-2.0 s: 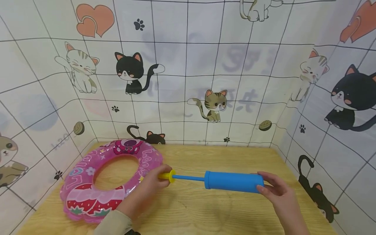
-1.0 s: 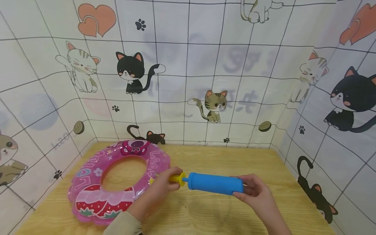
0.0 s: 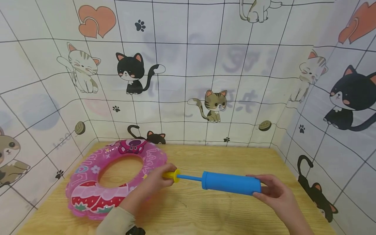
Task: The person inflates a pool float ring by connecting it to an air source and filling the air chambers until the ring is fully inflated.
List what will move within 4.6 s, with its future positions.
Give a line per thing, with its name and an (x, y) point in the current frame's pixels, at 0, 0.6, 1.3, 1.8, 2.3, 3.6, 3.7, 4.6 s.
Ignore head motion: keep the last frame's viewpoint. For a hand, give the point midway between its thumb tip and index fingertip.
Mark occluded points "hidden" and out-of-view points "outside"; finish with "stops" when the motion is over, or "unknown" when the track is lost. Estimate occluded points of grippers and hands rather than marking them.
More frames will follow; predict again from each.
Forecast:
pink inflatable swim ring: (116, 178) (114, 179) (121, 181) (120, 179) (115, 177) (122, 183) stops
blue hand pump with yellow nozzle: (221, 181) (227, 185) (204, 185) (206, 178) (223, 178) (206, 181) stops
left hand: (178, 178) (175, 179) (186, 182) (183, 176) (177, 174) (189, 180) (189, 181) (170, 176)
right hand: (255, 183) (263, 185) (230, 187) (237, 178) (260, 178) (235, 181) (233, 182) (232, 181)

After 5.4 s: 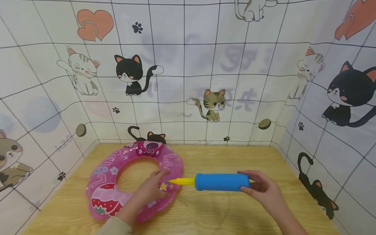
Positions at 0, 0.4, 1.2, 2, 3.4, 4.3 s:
pink inflatable swim ring: (135, 181) (151, 179) (170, 177) (173, 176) stops
blue hand pump with yellow nozzle: (213, 182) (229, 185) (247, 190) (249, 193) (246, 198) (248, 206)
left hand: (173, 184) (185, 187) (201, 188) stops
right hand: (243, 179) (260, 182) (281, 187) (282, 193) (238, 200) (237, 208)

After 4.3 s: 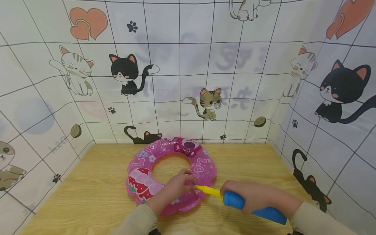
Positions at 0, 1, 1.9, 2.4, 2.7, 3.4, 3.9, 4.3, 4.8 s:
pink inflatable swim ring: (172, 176) (172, 175) (171, 174) (185, 177) (185, 177) (185, 177) (185, 177) (189, 177) (194, 176)
blue hand pump with yellow nozzle: (244, 203) (243, 203) (261, 191) (260, 186) (257, 185) (254, 183) stops
left hand: (199, 189) (198, 188) (195, 188) (203, 195) stops
right hand: (234, 206) (233, 208) (250, 188) (251, 179) (249, 177) (246, 175) (242, 174) (226, 188) (208, 202)

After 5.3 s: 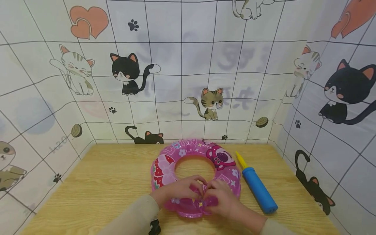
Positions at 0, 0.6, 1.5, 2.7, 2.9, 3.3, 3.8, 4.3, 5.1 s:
left hand: (206, 199) (205, 199) (205, 198) (205, 193) (205, 192) (207, 190) (210, 189) (209, 186) (208, 184)
right hand: (206, 206) (205, 202) (208, 200) (204, 189) (204, 189) (204, 190) (205, 190) (206, 188) (204, 186)

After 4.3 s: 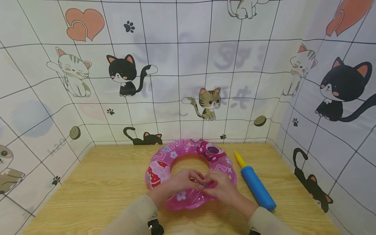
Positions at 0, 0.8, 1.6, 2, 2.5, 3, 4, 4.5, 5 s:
pink inflatable swim ring: (191, 174) (188, 174) (187, 176) (188, 177) (188, 177) (182, 177) (175, 179) stops
left hand: (207, 186) (206, 184) (184, 178) (173, 183) (169, 184) (157, 181) (152, 182) (170, 193) (170, 198)
right hand: (204, 188) (202, 185) (214, 176) (216, 174) (215, 176) (208, 184) (237, 186) (260, 193) (258, 194)

